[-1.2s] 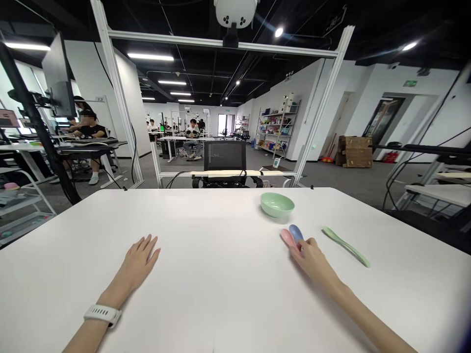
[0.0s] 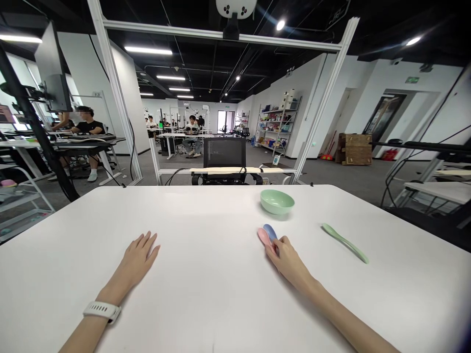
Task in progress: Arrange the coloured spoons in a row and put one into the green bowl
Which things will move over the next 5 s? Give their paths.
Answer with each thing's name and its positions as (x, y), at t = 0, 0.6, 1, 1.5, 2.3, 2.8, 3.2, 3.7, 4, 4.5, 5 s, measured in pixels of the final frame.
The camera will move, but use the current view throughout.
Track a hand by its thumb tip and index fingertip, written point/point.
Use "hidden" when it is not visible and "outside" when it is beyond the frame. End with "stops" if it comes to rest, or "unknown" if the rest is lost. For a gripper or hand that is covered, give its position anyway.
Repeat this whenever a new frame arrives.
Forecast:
blue plastic spoon: (273, 236) (273, 237) (273, 237) (274, 236) (276, 235) (305, 234) (310, 227) (262, 244) (261, 244) (265, 249) (265, 249)
pink plastic spoon: (268, 242) (268, 243) (268, 243) (268, 242) (269, 241) (297, 237) (298, 238) (301, 244) (301, 244) (313, 233) (341, 232)
green plastic spoon: (345, 242) (345, 242) (345, 242) (345, 242) (345, 242) (345, 242) (345, 242) (345, 242) (345, 242) (345, 242) (331, 229)
right hand: (269, 245)/(274, 256) (268, 244)/(274, 256) (268, 243)/(273, 255) (267, 242)/(272, 255) (272, 246)/(276, 253) (302, 242)/(301, 248) (298, 231)/(300, 235) (267, 250)/(262, 241) (268, 241)/(268, 235) (314, 232)/(315, 241) (334, 238)/(340, 245)

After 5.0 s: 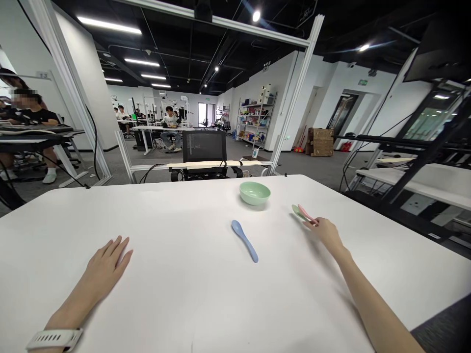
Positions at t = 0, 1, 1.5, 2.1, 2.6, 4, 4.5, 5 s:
green plastic spoon: (300, 215) (282, 230) stops
right hand: (304, 222)/(308, 228) (304, 217)/(312, 222) (305, 219)/(310, 225) (291, 214)/(290, 211) (246, 249)/(238, 237) (301, 223)/(308, 220) (301, 221)/(307, 217) (252, 239)/(248, 235)

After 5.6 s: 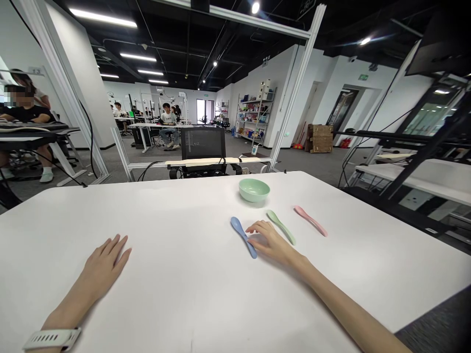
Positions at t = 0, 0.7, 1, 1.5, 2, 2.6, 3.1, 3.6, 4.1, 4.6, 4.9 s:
blue plastic spoon: (244, 236) (244, 236) (244, 236) (244, 236) (244, 236) (243, 234) (258, 189) stops
right hand: (249, 240)/(246, 235) (249, 240)/(246, 235) (261, 224)/(257, 222) (283, 218)/(275, 215) (284, 217)/(276, 215) (244, 239)/(240, 230) (261, 191)/(258, 188) (272, 191)/(268, 188) (280, 219)/(272, 216) (275, 195)/(269, 193) (259, 187)/(258, 190)

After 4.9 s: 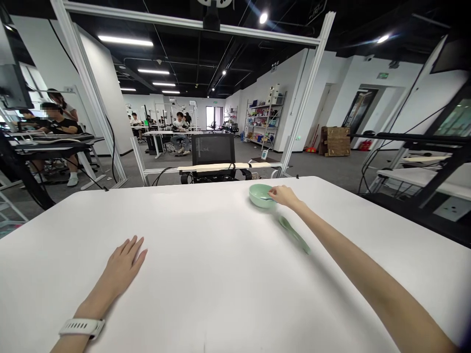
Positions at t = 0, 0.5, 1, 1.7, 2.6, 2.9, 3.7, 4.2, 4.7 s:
blue plastic spoon: (266, 197) (264, 192) (264, 203) (263, 224) (273, 217) (285, 228) (288, 233) stops
green plastic spoon: (294, 233) (294, 233) (281, 233) (261, 232) (259, 241) stops

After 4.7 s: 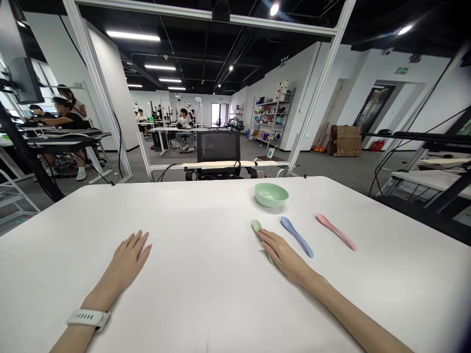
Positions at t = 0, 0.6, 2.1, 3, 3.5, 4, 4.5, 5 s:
blue plastic spoon: (297, 236) (297, 236) (295, 233) (297, 235) (297, 235) (294, 231) (280, 191) (274, 197)
right hand: (263, 243)/(255, 234) (263, 243)/(254, 233) (295, 233)/(289, 235) (295, 225)/(288, 221) (297, 223)/(291, 220) (293, 230)/(289, 225) (283, 193)/(280, 189) (276, 194)/(274, 189)

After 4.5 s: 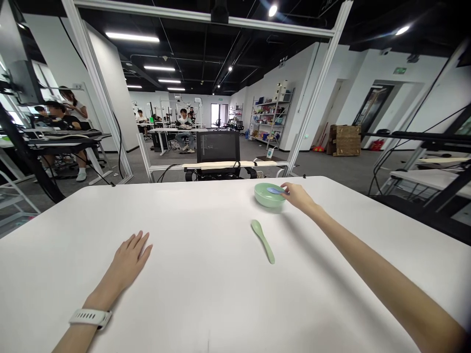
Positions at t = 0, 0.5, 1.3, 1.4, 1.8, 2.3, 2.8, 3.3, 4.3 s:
blue plastic spoon: (280, 191) (274, 197) (278, 197) (278, 197) (278, 197) (277, 196) (276, 193) (296, 227) (295, 232)
right hand: (283, 193)/(279, 189) (276, 194)/(274, 189) (294, 227)/(290, 219) (294, 227)/(288, 221) (294, 228)/(288, 223) (284, 193)/(281, 194) (281, 196)/(278, 196) (297, 233)/(294, 230) (296, 237)/(294, 233)

